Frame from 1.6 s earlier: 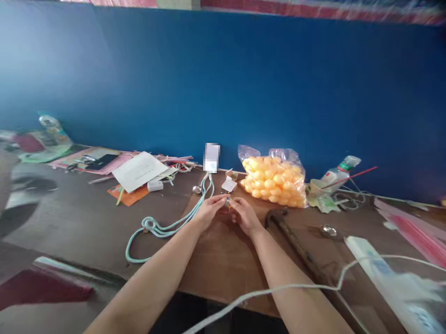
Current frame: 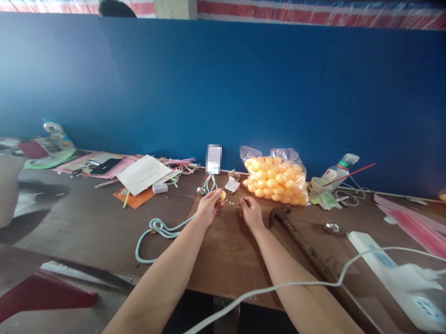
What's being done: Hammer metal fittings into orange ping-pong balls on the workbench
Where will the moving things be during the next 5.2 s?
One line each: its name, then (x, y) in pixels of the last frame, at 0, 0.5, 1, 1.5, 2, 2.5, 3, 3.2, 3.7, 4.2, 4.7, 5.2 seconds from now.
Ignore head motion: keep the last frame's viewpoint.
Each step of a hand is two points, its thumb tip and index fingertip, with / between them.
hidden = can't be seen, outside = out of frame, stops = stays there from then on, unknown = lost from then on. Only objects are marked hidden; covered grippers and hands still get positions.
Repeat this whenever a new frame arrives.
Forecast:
claw hammer with wooden handle: (302, 244) (302, 244) (303, 252) (261, 255) (260, 254) (294, 242) (288, 233) stops
left hand: (221, 189)/(222, 191) (219, 191)/(223, 189) (224, 193)/(226, 191) (227, 194)/(229, 193) (229, 196)/(229, 194) (219, 190)/(218, 189) (220, 192)/(219, 191) stops
right hand: (239, 198)/(240, 201) (274, 207)/(277, 204) (285, 224)/(284, 232) (247, 221)/(244, 226) (248, 220)/(244, 226) (284, 230)/(287, 231) (238, 206)/(236, 202) (234, 203)/(234, 205) (230, 197)/(231, 199) (229, 197)/(228, 197) (233, 195)/(233, 196) (234, 194)/(235, 195)

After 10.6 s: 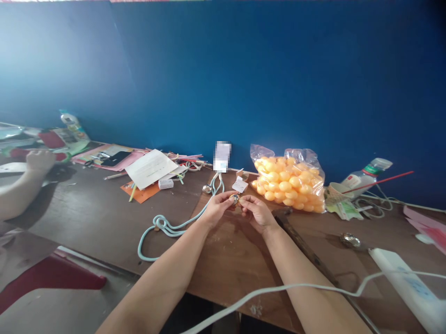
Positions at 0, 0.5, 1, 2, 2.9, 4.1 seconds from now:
claw hammer with wooden handle: (302, 247) (302, 247) (302, 247) (302, 247) (310, 263) (277, 281)
right hand: (241, 199)/(242, 201) (240, 200)/(243, 202) (239, 201)/(242, 204) (242, 196)/(241, 201) (292, 237)/(293, 237) (263, 233)/(260, 238)

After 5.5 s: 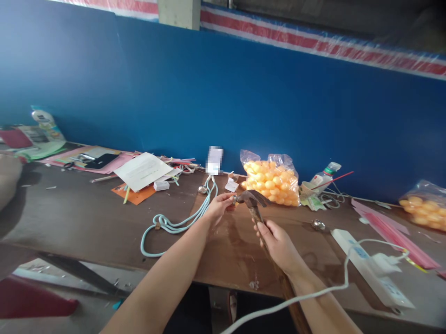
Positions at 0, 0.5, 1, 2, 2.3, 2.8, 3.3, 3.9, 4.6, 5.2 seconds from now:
orange ball with metal fitting: (234, 199) (223, 192) (224, 193) stops
claw hammer with wooden handle: (272, 249) (292, 243) (285, 232) stops
left hand: (236, 197)/(237, 195) (222, 188)/(222, 187) (223, 189)/(222, 188) (223, 191)/(224, 189) stops
right hand: (258, 222)/(254, 226) (282, 233)/(281, 228) (267, 210)/(263, 205) (232, 197)/(234, 197) stops

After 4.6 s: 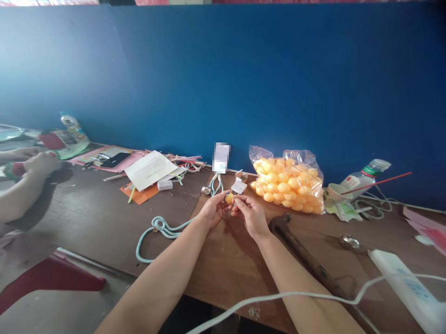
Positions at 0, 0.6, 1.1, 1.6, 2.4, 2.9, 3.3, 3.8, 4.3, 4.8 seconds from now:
orange ball with metal fitting: (229, 199) (229, 198) (230, 199) (226, 197) (227, 197) (228, 200) (236, 207) stops
left hand: (225, 193)/(231, 192) (225, 193)/(230, 192) (225, 194)/(231, 192) (222, 193)/(226, 192) (223, 193)/(226, 192) (225, 194)/(228, 193) (236, 200)/(239, 199) (230, 198)/(234, 198) (228, 197)/(233, 198) (233, 199)/(237, 198)
right hand: (236, 199)/(234, 197) (235, 199)/(235, 200) (239, 197)/(240, 200) (226, 209)/(225, 209) (239, 268)/(238, 260) (233, 260)/(233, 261) (233, 218)/(237, 218) (242, 209)/(243, 210) (241, 207)/(240, 209) (240, 208)/(240, 206)

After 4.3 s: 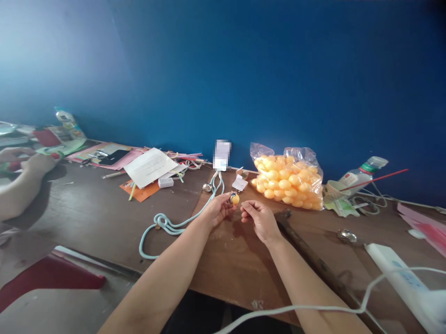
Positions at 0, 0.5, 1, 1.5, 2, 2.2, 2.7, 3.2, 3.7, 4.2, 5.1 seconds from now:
left hand: (230, 194)/(235, 195) (235, 196)/(239, 195) (238, 198)/(242, 197) stops

